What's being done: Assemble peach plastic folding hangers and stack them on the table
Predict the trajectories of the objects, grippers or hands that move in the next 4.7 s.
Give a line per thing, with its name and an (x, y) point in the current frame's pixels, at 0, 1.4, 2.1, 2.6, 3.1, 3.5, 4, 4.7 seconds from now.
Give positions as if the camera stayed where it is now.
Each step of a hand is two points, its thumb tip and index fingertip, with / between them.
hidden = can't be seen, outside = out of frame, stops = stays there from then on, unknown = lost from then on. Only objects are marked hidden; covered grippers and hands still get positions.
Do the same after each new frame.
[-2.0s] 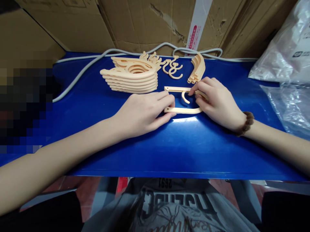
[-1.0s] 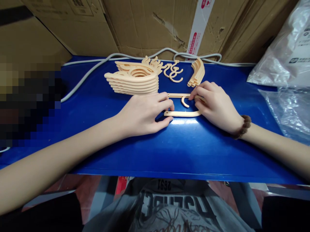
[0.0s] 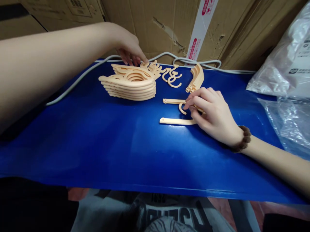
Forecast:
peach curved hanger extension arm: hidden (146, 50) (160, 116) (161, 109) (161, 106) (161, 106) (162, 109) (165, 105)
peach curved hanger extension arm: hidden (141, 53) (153, 124) (160, 115) (126, 105) stops
left hand: (145, 64)/(140, 66) (158, 41)/(144, 37) (169, 111)/(165, 114) (160, 111)/(156, 114) (162, 108)/(159, 107) (161, 108)/(158, 105) (162, 109)/(162, 109) (165, 105)/(163, 107)
right hand: (192, 106)/(186, 111) (190, 108)/(184, 112) (190, 109)/(184, 112) (189, 109)/(183, 114) (187, 111)/(182, 114) (187, 111)/(182, 114) (188, 111)/(182, 114) (175, 132)/(177, 121)

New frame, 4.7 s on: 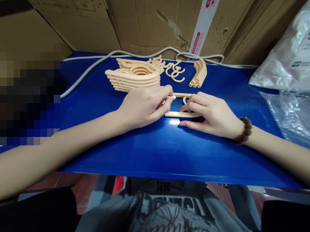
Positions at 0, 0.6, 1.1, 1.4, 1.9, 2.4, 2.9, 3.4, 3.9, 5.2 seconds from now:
peach folding hanger body with hook: (188, 104) (193, 102) (198, 98) (200, 96) (202, 94) (202, 93) (201, 93) (201, 93) (200, 93) (199, 96)
peach curved hanger extension arm: (170, 98) (171, 94) (169, 96) (171, 96) (169, 97) (168, 96) (170, 103) (172, 106) (171, 107) (171, 108)
left hand: (170, 98)/(168, 101) (171, 95)/(170, 99) (172, 99)/(170, 98) (174, 98)/(171, 96) (172, 100)/(165, 104) (172, 96)/(160, 107) (173, 104)/(165, 107) (172, 108)/(165, 113) (175, 113)/(164, 109) (175, 114)/(161, 110)
right hand: (180, 124)/(181, 114) (183, 117)/(183, 115) (187, 114)/(188, 112) (189, 111)/(187, 106) (185, 110)/(185, 108) (187, 108)/(185, 105) (186, 109)/(183, 103) (185, 112)/(182, 107) stops

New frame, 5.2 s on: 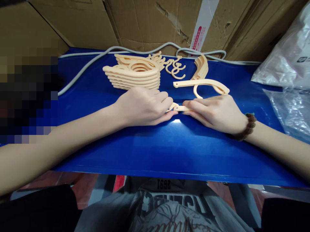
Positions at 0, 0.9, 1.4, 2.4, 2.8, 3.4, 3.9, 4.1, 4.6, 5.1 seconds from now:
peach folding hanger body with hook: (201, 93) (201, 93) (200, 92) (200, 91) (198, 90) (195, 96) (194, 97) (194, 97) (196, 96) (197, 93)
peach curved hanger extension arm: (171, 106) (171, 109) (171, 111) (169, 112) (168, 112) hidden hidden hidden (142, 88) (150, 75)
left hand: (175, 112)/(161, 108) (172, 111)/(160, 109) (174, 111)/(159, 111) (175, 112)/(168, 108) (173, 110)/(168, 107) (171, 108)/(166, 106) (171, 111)/(167, 108) (166, 111)/(166, 110) (169, 111)/(174, 112) (170, 103)/(176, 105)
right hand: (186, 112)/(184, 107) (187, 112)/(184, 107) (186, 114)/(183, 108) (186, 112)/(183, 106) (188, 108)/(190, 102) (195, 93)/(197, 96) (193, 95)/(194, 96) (193, 94)/(194, 95) (194, 92)/(193, 95) (196, 91)/(195, 93)

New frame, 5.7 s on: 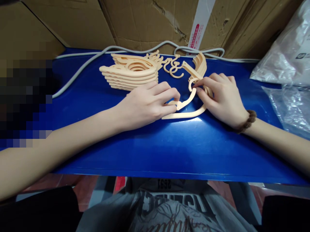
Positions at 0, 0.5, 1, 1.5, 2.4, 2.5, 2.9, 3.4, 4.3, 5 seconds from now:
peach folding hanger body with hook: (198, 92) (198, 91) (198, 91) (197, 92) (196, 92) (196, 92) (194, 95) (190, 110) (177, 129) (178, 135)
peach curved hanger extension arm: (183, 104) (181, 101) (180, 101) (180, 104) (182, 110) (182, 110) (181, 115) (180, 114) (174, 111) (189, 127)
peach curved hanger extension arm: (130, 96) (130, 96) (130, 96) (130, 96) (130, 96) (130, 96) (130, 96) (130, 96) (130, 96) (152, 99)
left hand: (173, 104)/(172, 107) (170, 102)/(166, 104) (170, 102)/(165, 103) (170, 104)/(166, 104) (170, 105)/(169, 104) (169, 105)/(169, 105) (177, 114)/(177, 109) (177, 113)/(181, 109) (179, 118)/(168, 111) (181, 126)/(186, 124)
right hand: (197, 89)/(192, 89) (199, 88)/(193, 89) (199, 88)/(191, 90) (199, 89)/(190, 90) (198, 90)/(190, 91) (197, 90)/(189, 92) (192, 92)/(190, 98) (188, 107)/(189, 113) (187, 153)/(183, 130) (170, 97)/(168, 93)

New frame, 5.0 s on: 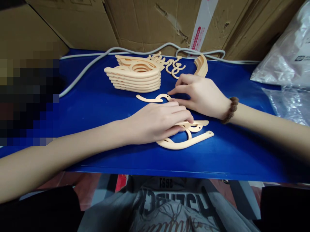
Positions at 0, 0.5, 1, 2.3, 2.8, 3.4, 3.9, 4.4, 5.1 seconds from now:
peach folding hanger body with hook: (180, 135) (176, 122) (169, 110) (174, 107) (175, 102) (175, 103) (177, 104) stops
peach curved hanger extension arm: (192, 127) (187, 113) (177, 96) (179, 94) (179, 92) (181, 92) (183, 93) stops
peach curved hanger extension arm: (156, 99) (197, 71) (223, 89) (212, 104) (218, 107) (218, 105) (211, 104) (208, 108) (212, 111)
left hand: (184, 126)/(188, 124) (178, 112)/(179, 111) (170, 98)/(170, 102) (181, 122)/(181, 120) (182, 115)/(183, 113) (182, 115)/(182, 115) (183, 116)/(184, 117) (185, 116)/(185, 116) (187, 116)/(188, 114)
right hand: (173, 98)/(171, 94) (218, 76)/(218, 82) (244, 70)/(242, 68) (209, 108)/(200, 106) (202, 113)/(216, 116) (207, 109)/(203, 111) (209, 107)/(206, 110) (207, 110)/(204, 112) (202, 115)/(202, 117)

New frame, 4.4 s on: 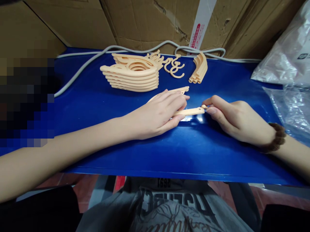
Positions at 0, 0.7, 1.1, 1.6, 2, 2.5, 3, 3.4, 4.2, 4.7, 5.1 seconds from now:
peach folding hanger body with hook: (175, 102) (176, 102) (177, 104) (177, 104) (177, 105) (177, 106) (176, 106) (176, 106) (173, 116) (172, 113) (172, 113)
peach curved hanger extension arm: (205, 107) (209, 110) (206, 113) (206, 114) (205, 116) (208, 119) (208, 120) (208, 119) (212, 140) (210, 136) (210, 134)
left hand: (183, 115)/(183, 116) (185, 116)/(186, 114) (185, 118)/(189, 113) (185, 118)/(187, 114) (185, 119)/(186, 116) (184, 119)/(184, 118) (185, 119)/(183, 120) (186, 119)/(183, 119) (185, 126)/(182, 116) (176, 109)/(186, 92) (174, 108)/(186, 93)
right hand: (205, 109)/(203, 112) (200, 115)/(201, 117) (202, 118)/(202, 114) (200, 116)/(202, 108) (200, 117)/(205, 110) (196, 119)/(214, 122) (197, 122)/(209, 121) (195, 127)/(212, 120) (200, 148)/(215, 140) (199, 153)/(204, 136) (200, 153)/(197, 130)

